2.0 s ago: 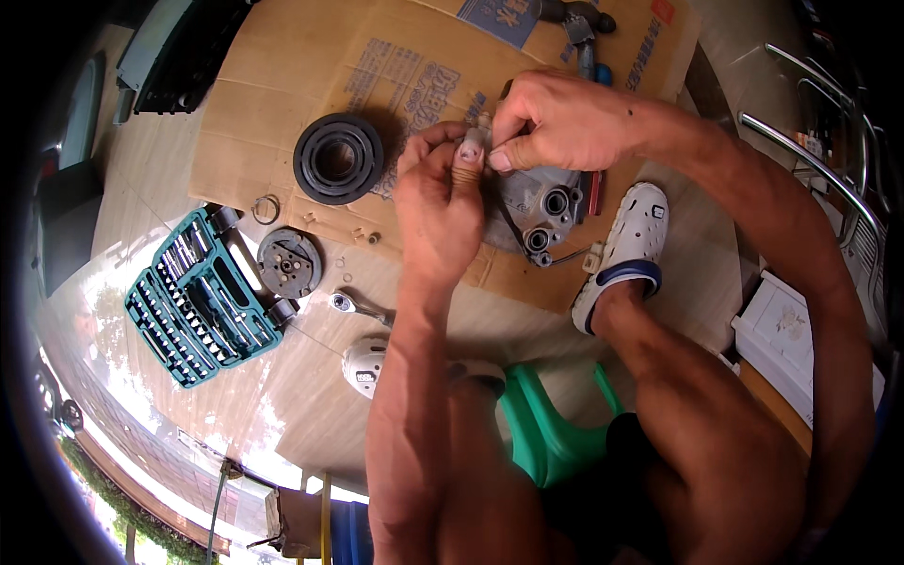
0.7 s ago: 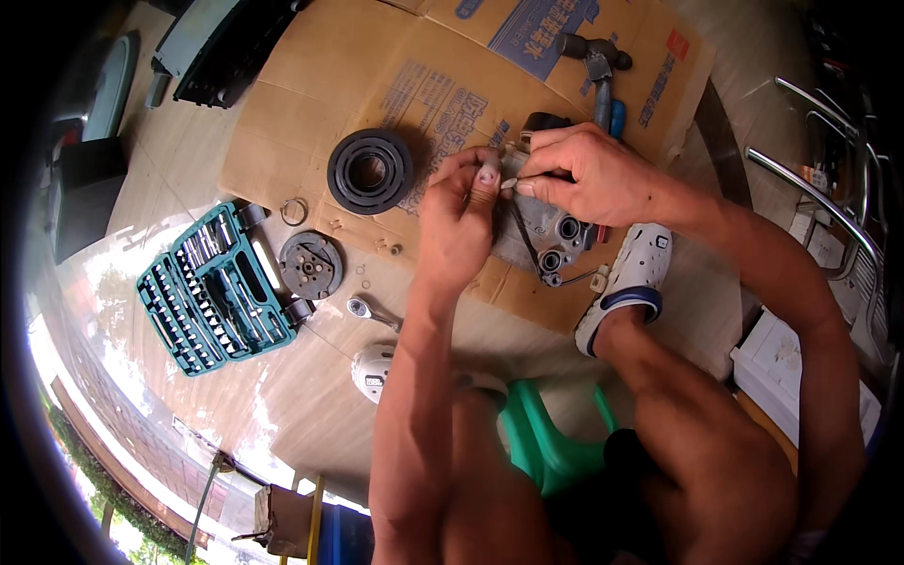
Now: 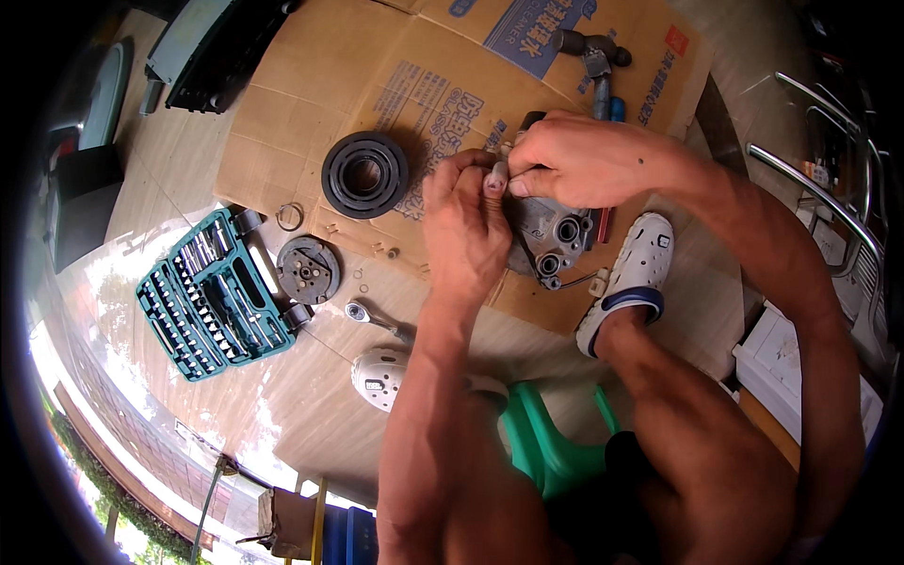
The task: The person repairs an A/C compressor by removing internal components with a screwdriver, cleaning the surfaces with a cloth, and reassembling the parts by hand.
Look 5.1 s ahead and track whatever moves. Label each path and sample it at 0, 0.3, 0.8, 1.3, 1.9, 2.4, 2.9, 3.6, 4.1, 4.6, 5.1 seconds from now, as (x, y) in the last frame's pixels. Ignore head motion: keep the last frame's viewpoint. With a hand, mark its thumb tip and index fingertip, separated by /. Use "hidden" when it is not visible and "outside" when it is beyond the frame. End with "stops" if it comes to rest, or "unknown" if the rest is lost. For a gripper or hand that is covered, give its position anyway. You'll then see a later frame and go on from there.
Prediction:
left hand: (495, 172)/(493, 172) (487, 174)/(493, 171) (478, 171)/(484, 168) (476, 172)/(480, 164) (471, 165)/(493, 162) (472, 174)/(499, 181) (488, 181)/(502, 186) (483, 181)/(488, 157) (483, 184)/(502, 187) (495, 194)/(501, 185) (507, 183)/(496, 177)
right hand: (524, 190)/(533, 184) (521, 190)/(524, 188) (533, 197)/(523, 195) (527, 189)/(531, 189) (529, 183)/(521, 184) (532, 193)/(531, 185) (534, 196)/(531, 185) (538, 197)/(533, 186) (550, 201)/(542, 187) (547, 202)/(539, 191) (530, 201)/(541, 197)

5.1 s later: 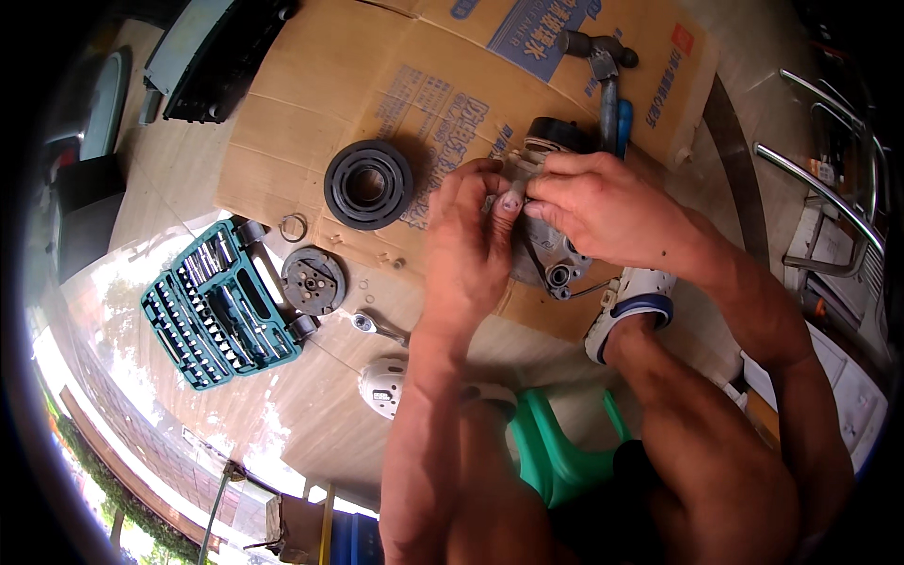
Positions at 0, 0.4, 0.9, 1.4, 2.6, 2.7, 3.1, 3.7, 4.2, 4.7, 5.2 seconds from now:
compressor wire with white connector: (523, 202) (529, 195) (515, 189) (517, 199) (512, 200) (512, 200) (509, 195) (506, 207) (513, 228) (537, 218) (515, 212)
left hand: (513, 193)/(502, 186) (519, 187)/(506, 176) (500, 175)/(500, 173) (503, 179)/(504, 173) (495, 186)/(490, 191) (494, 186)/(492, 192) (492, 186)/(492, 192) (498, 209)/(495, 204) (499, 231)/(500, 220) (523, 223)/(517, 207) (503, 222)/(504, 199)
right hand: (538, 211)/(549, 206) (540, 190)/(554, 201) (531, 194)/(542, 199) (541, 203)/(535, 198) (538, 207)/(531, 201) (537, 206)/(530, 202) (535, 195)/(532, 193) (576, 78)/(551, 80) (611, 181)/(593, 172) (587, 191)/(581, 182) (580, 225)/(579, 187)

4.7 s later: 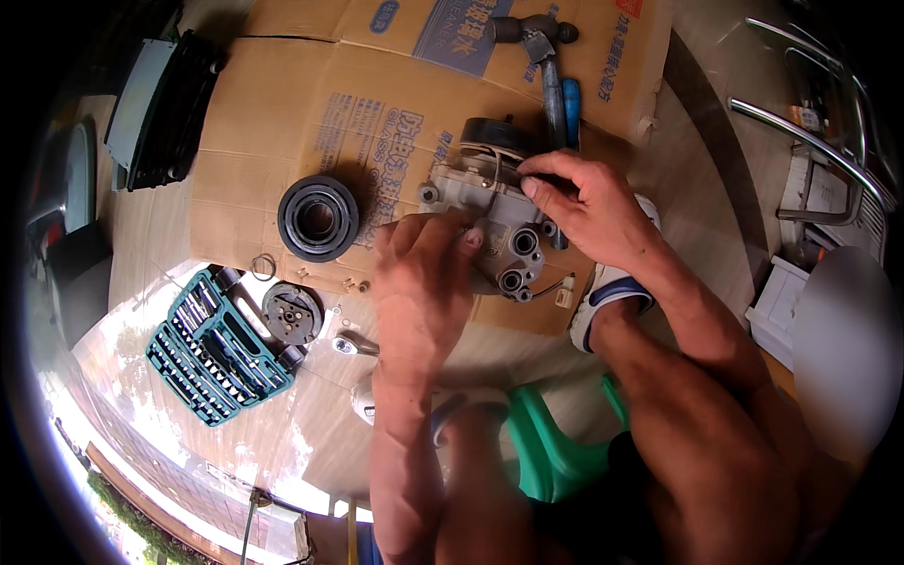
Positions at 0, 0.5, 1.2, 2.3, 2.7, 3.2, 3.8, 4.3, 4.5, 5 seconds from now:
compressor wire with white connector: (479, 226) (456, 221) (458, 205) (448, 213) (455, 211) (468, 203) (453, 202) (450, 202) (447, 204) (457, 202)
left hand: (464, 234)/(456, 218) (445, 236)/(443, 212) (438, 212)/(438, 209) (425, 223)/(443, 212) (435, 227)/(439, 209) (456, 203)/(446, 199) (428, 187)/(424, 204) (424, 187)/(429, 206) (424, 192)/(437, 207) (439, 204)/(432, 201)
right hand: (531, 186)/(526, 177) (524, 226)/(514, 187) (478, 213)/(471, 198) (473, 226)/(477, 215) (471, 221)/(469, 210) (470, 209)/(475, 206) (471, 216)/(477, 206) (476, 218)/(477, 208) (475, 211)/(474, 200) (471, 210)/(490, 214)

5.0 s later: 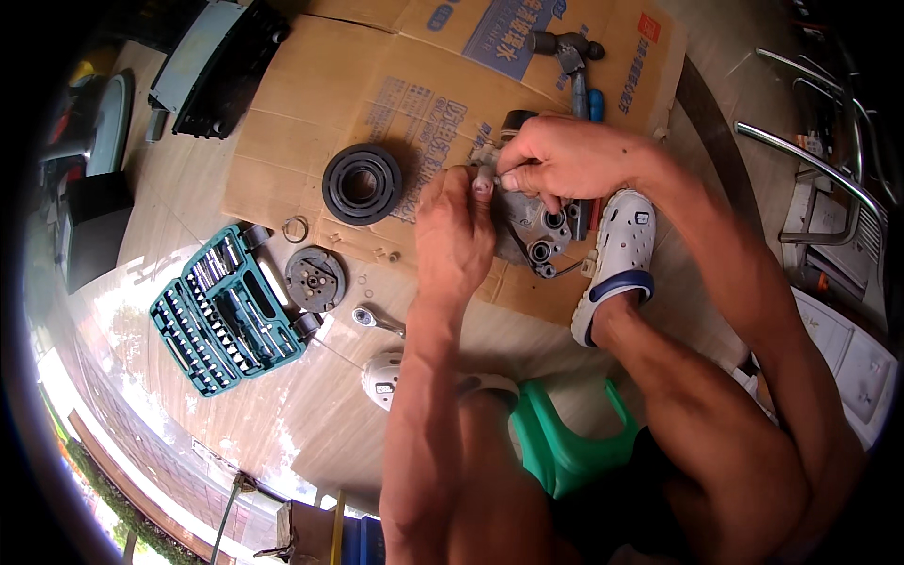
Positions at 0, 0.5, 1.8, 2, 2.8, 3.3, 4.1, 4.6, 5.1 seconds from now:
compressor wire with white connector: (496, 181) (491, 177) (502, 184) (503, 179) (489, 184) (479, 211) stops
left hand: (483, 176)/(474, 177) (477, 166)/(477, 185) (494, 183)/(481, 172) (491, 182)/(484, 176) (486, 183)/(478, 180) (465, 150)/(449, 160) (483, 139)/(481, 151) (470, 144)/(459, 162) (447, 202)/(442, 198)
right hand: (511, 184)/(526, 192) (510, 180)/(519, 177) (616, 121)/(604, 125) (630, 220)/(621, 215) (584, 200)/(579, 202) (560, 155)/(533, 182) (550, 157)/(525, 180) (577, 180)/(555, 194) (583, 180)/(561, 190)

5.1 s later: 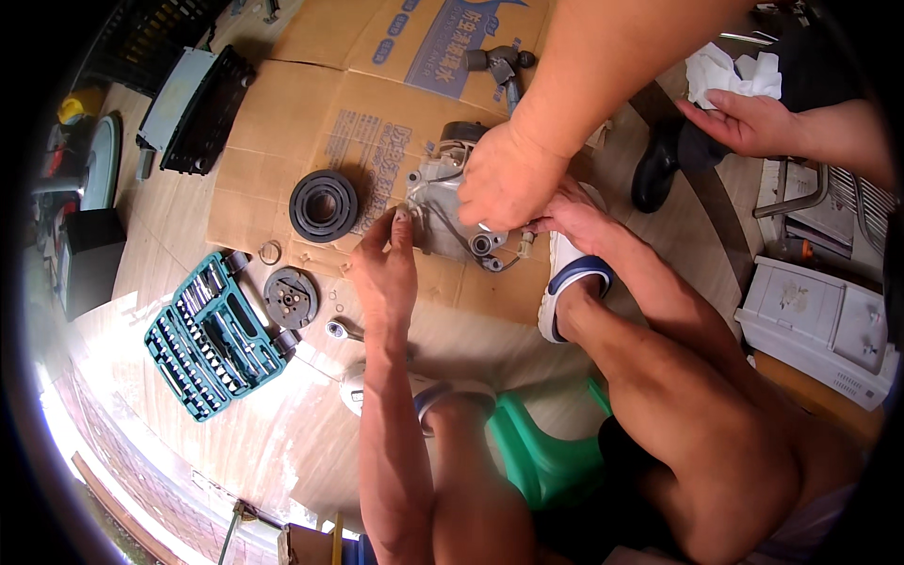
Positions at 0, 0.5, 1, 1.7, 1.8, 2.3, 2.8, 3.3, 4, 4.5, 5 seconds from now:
left hand: (397, 214)/(396, 213) (393, 222)/(399, 225) (395, 223)/(407, 231) (398, 224)/(401, 226) (398, 224)/(401, 226) (397, 226)/(399, 228) (399, 225)/(401, 226) (400, 226)/(399, 227) (393, 229)/(402, 234) (399, 232)/(398, 228) (404, 228)/(400, 224)
right hand: (523, 179)/(508, 194) (523, 201)/(513, 201) (513, 202)/(504, 204) (501, 188)/(490, 198) (511, 188)/(498, 199) (531, 190)/(520, 195) (484, 184)/(473, 189) (511, 140)/(499, 142) (481, 133)/(468, 125) (478, 127)/(472, 126) (493, 120)/(487, 121)

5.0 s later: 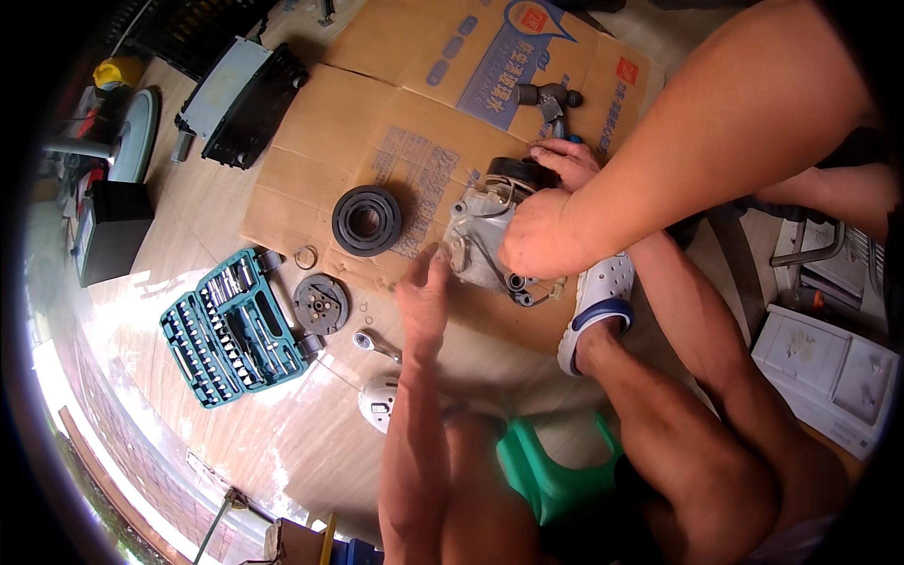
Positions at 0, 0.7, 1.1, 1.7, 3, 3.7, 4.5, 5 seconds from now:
green plastic stool: (557, 477) (557, 477) (557, 477) (557, 477) (557, 477) (557, 477) (572, 499) (554, 538)
right hand: (533, 155)/(526, 155) (535, 159)/(528, 157) (574, 240)/(571, 224) (576, 243)/(574, 231) (736, 293)/(704, 235) (545, 502)/(531, 451) outside/(574, 523) (570, 536)/(559, 485)

